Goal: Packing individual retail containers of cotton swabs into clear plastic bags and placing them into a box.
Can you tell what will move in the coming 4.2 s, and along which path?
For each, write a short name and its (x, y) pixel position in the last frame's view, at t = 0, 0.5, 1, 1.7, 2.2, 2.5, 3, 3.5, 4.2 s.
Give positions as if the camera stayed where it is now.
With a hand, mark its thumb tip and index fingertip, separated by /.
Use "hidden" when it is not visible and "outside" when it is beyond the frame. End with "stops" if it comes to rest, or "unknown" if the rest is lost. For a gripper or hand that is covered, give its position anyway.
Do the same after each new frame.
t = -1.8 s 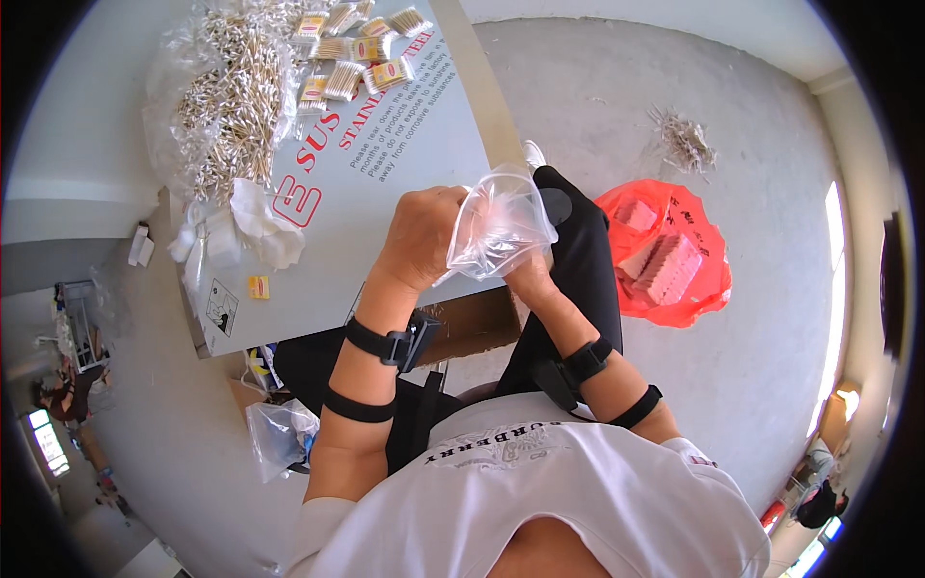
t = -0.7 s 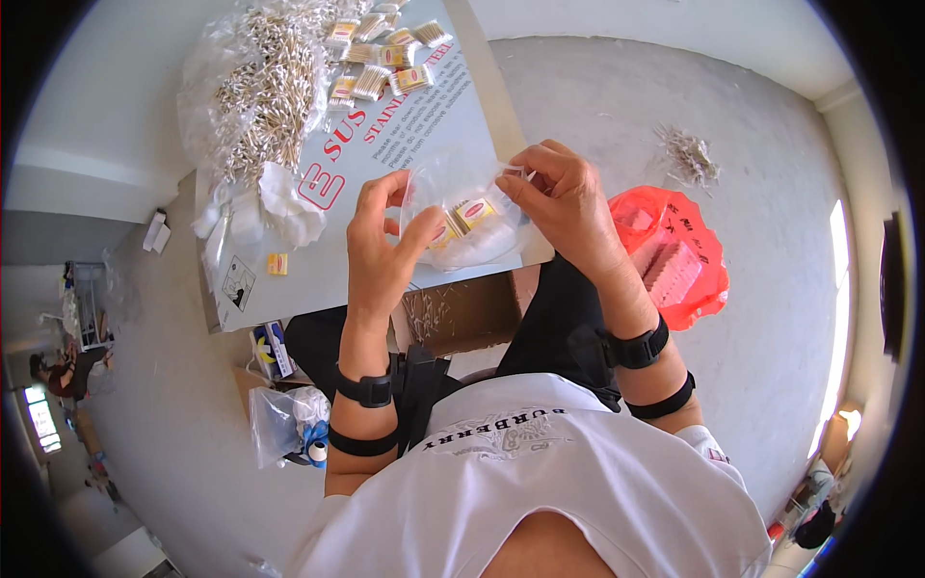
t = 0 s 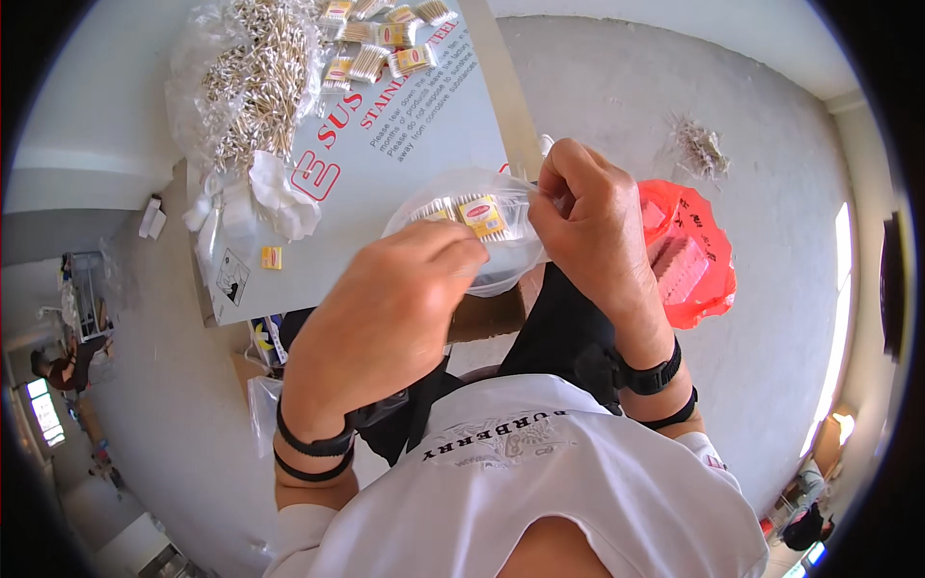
clear plastic zip bag: (470, 228) (461, 243) (453, 240) (431, 229) (442, 218) (450, 229) (465, 212) (461, 233) (458, 239)
cotton swab pack: (412, 59) (412, 59) (412, 59) (412, 59) (410, 86) (334, 91) (425, 172) (489, 236) hidden
left hand: (434, 273)/(456, 256) (452, 238)/(450, 238) (479, 232)/(485, 224) (344, 91)/(345, 92) (407, 109)/(403, 91) (344, 114)/(355, 92) (467, 229)/(469, 204) (490, 246)/(486, 228) (347, 78)/(347, 82)
right hand: (548, 194)/(560, 193) (533, 199)/(544, 195) (524, 203)/(536, 199) (516, 212)/(543, 209) (522, 210)/(547, 202) (519, 193)/(542, 196) (508, 202)/(528, 202) (507, 214)/(528, 218) (525, 244)/(550, 233)

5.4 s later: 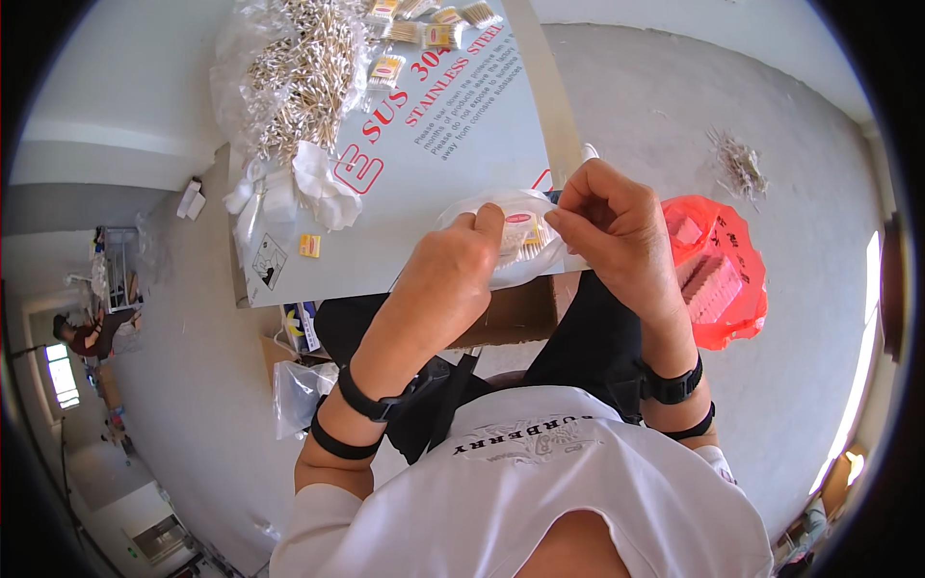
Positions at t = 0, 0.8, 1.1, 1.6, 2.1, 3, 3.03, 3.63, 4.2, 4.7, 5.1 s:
clear plastic zip bag: (509, 236) (481, 234) (533, 215) (540, 216) (541, 212) (530, 245) (533, 245) (515, 237) (508, 233) (509, 241) (512, 234)
cotton swab pack: (520, 234) (479, 237) (495, 239) (504, 227) (496, 239) hidden hidden hidden hidden hidden hidden
cotton swab pack: (386, 71) (386, 71) (386, 71) (386, 71) (386, 71) (386, 71) (386, 71) (399, 68) (426, 136) (422, 191) (377, 172)
left hand: (480, 253)/(486, 227) (434, 229)/(424, 195) (458, 230)/(457, 196) (438, 219)/(441, 200) (506, 259)/(482, 193) (422, 176)/(417, 136) (416, 157)/(408, 123) (416, 95)/(414, 78) (435, 137)/(416, 117) (430, 196)/(415, 183) (367, 168)/(362, 149)
right hand: (555, 215)/(572, 218) (517, 248)/(516, 242) (490, 238)/(496, 224) (519, 234)/(519, 215) (521, 242)/(506, 215) (506, 252)/(494, 241) (504, 251)/(493, 241) (505, 255)/(493, 231) (616, 234)/(645, 183) (585, 234)/(609, 212) (594, 220)/(609, 200)

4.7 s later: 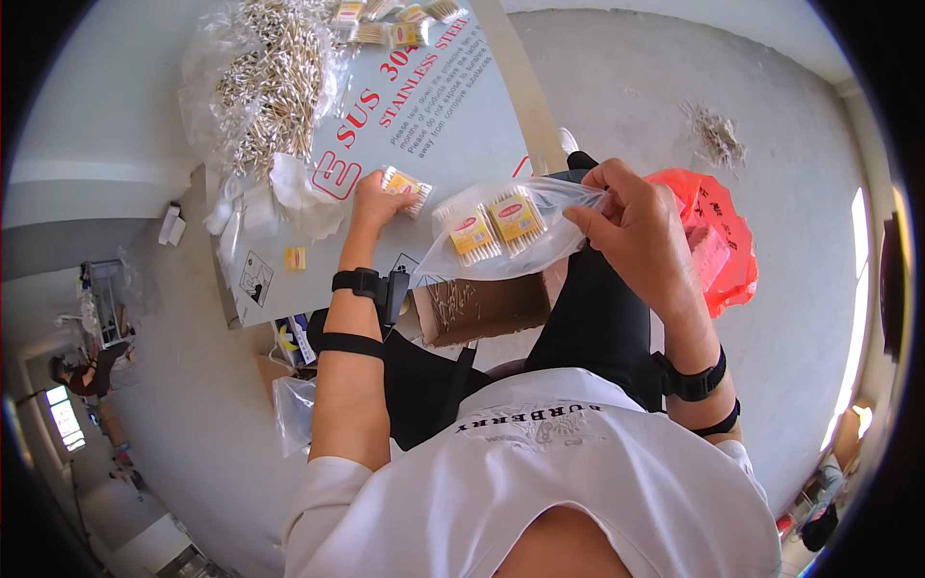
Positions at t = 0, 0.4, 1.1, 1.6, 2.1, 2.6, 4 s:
clear plastic zip bag: (499, 231) (500, 223) (532, 232) (510, 248) (500, 233) (495, 233) (511, 225)
cotton swab pack: (405, 191) (361, 176) (514, 214) (519, 235) (537, 193) hidden hidden
cotton swab pack: (408, 33) (408, 33) (408, 33) (408, 33) (408, 33) (424, 74) (499, 229)
left hand: (414, 196)/(397, 183) (350, 172)/(343, 154) (504, 225)/(488, 192) (509, 215)/(494, 207) (413, 92)/(424, 84) (439, 90)/(438, 63) (491, 247)/(495, 223)
right hand: (574, 217)/(594, 193) (581, 203)/(594, 182) (591, 173)/(616, 161) (540, 213)/(552, 214) (568, 222)/(579, 228) (568, 239)/(580, 233) (551, 192)/(567, 206)

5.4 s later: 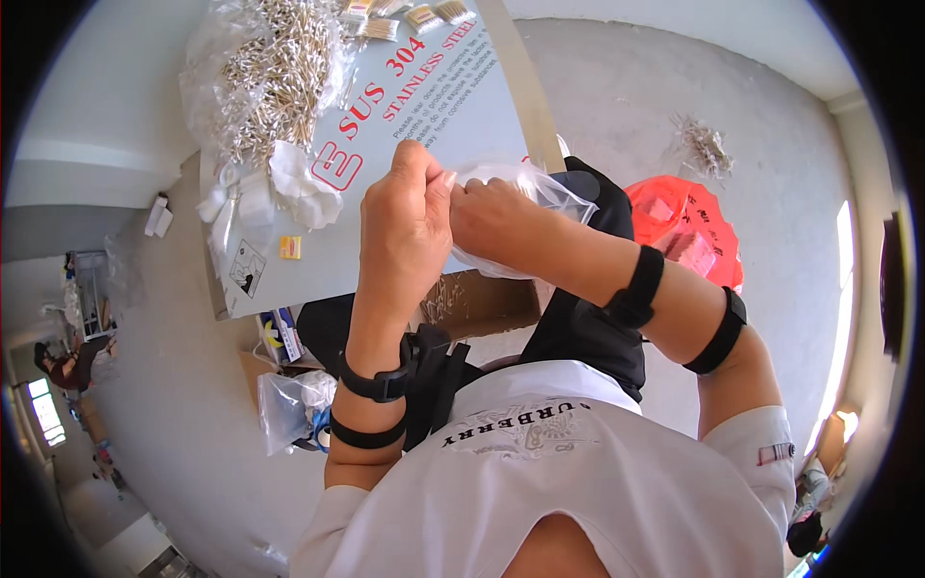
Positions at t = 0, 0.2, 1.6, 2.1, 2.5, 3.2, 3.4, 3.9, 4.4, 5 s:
clear plastic zip bag: (517, 214) (511, 213) (499, 219) (499, 219) (522, 212) (495, 222) (491, 225) (489, 225) (481, 200) (512, 220)
cotton swab pack: (454, 12) (454, 12) (424, 82) (487, 124) (522, 205) (533, 207) (528, 205) (520, 211) hidden hidden
cotton swab pack: (422, 19) (422, 19) (422, 19) (422, 19) (422, 19) (422, 19) (422, 19) (399, 161) (470, 212) (473, 226)
left hand: (448, 178)/(431, 177) (441, 166)/(424, 171) (430, 98)/(427, 75) (472, 146)/(450, 107) (501, 217)/(489, 194) (462, 122)/(460, 126) (396, 110)/(412, 91) (393, 175)/(386, 156) (476, 240)/(457, 202) (449, 216)/(468, 178)
right hand: (470, 232)/(466, 222) (465, 225)/(465, 217) (594, 153)/(597, 154) (531, 129)/(542, 130) (579, 192)/(598, 183) (563, 194)/(574, 197) (563, 203)/(577, 205) (563, 190)/(573, 195) (527, 218)/(524, 172) (481, 209)/(481, 194)

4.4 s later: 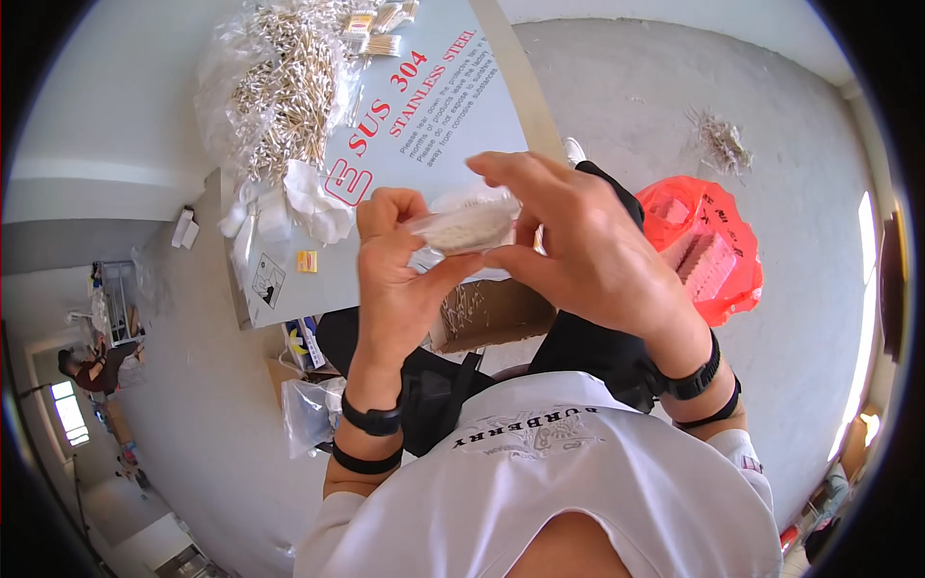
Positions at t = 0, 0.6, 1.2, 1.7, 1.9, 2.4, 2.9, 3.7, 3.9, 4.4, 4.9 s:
clear plastic zip bag: (474, 217) (510, 233) (511, 230) (486, 225) (485, 207) (495, 213) stops
cotton swab pack: (465, 228) (473, 243) (486, 245) (465, 220) (459, 205) hidden hidden hidden hidden hidden hidden
cotton swab pack: (386, 17) (386, 17) (386, 17) (386, 17) (386, 17) (392, 11) (418, 90) stops
cotton swab pack: outside outside outside outside outside outside (403, 23) (396, 68) (388, 71) (425, 81) (488, 143)
left hand: (471, 255)/(450, 219) (446, 232)/(461, 196) (491, 266)/(476, 244) (436, 187)/(419, 177) (400, 93)/(382, 51) (421, 60)/(412, 30) (433, 16)/outside (404, 73)/(387, 59) (400, 85)/(389, 73) (415, 94)/(414, 55) (448, 149)/(444, 130)
right hand: (510, 236)/(505, 190) (482, 222)/(481, 208) (511, 236)/(499, 228) (515, 243)/(516, 234) (549, 234)/(562, 213) (563, 151)/(573, 149) (575, 142)/(582, 143) (591, 162)/(596, 172) (585, 164)/(591, 173) (527, 106)/(540, 81) (549, 166)/(571, 125)

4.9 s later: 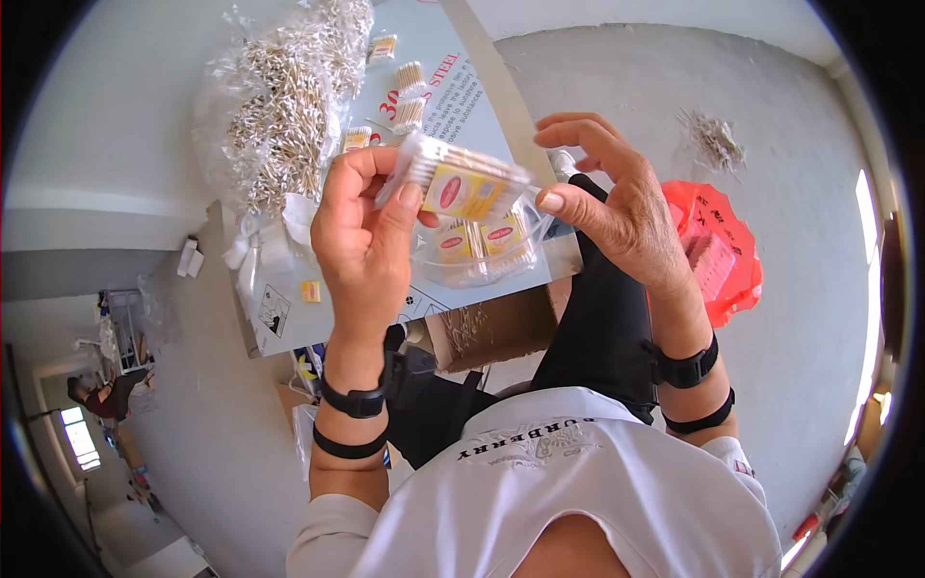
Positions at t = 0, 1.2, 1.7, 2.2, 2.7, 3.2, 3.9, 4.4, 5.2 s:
cotton swab pack: hidden (415, 162) (363, 184) (486, 244) (462, 254) (454, 249) (446, 245) (449, 267) (443, 250)
cotton swab pack: (357, 140) (357, 140) (357, 140) (357, 140) (357, 140) (357, 140) (357, 140) (357, 140) (381, 167)
cotton swab pack: (460, 184) (492, 232) (497, 242) hidden hidden hidden hidden hidden (491, 241)
left hand: (425, 188)/(420, 170) (396, 182)/(395, 161) (352, 200)/(347, 168) (455, 252)/(471, 239) (416, 243)/(403, 233) (438, 232)/(416, 228) (435, 227)/(413, 233) (369, 165)/(369, 162) (383, 177)/(371, 175)
right hand: (524, 197)/(546, 150) (542, 210)/(551, 218) (541, 202)/(549, 212) (535, 203)/(541, 211) (510, 250)/(505, 235) (468, 245)/(475, 224) (482, 244)/(478, 234) (465, 284)/(469, 267) (542, 235)/(573, 196)

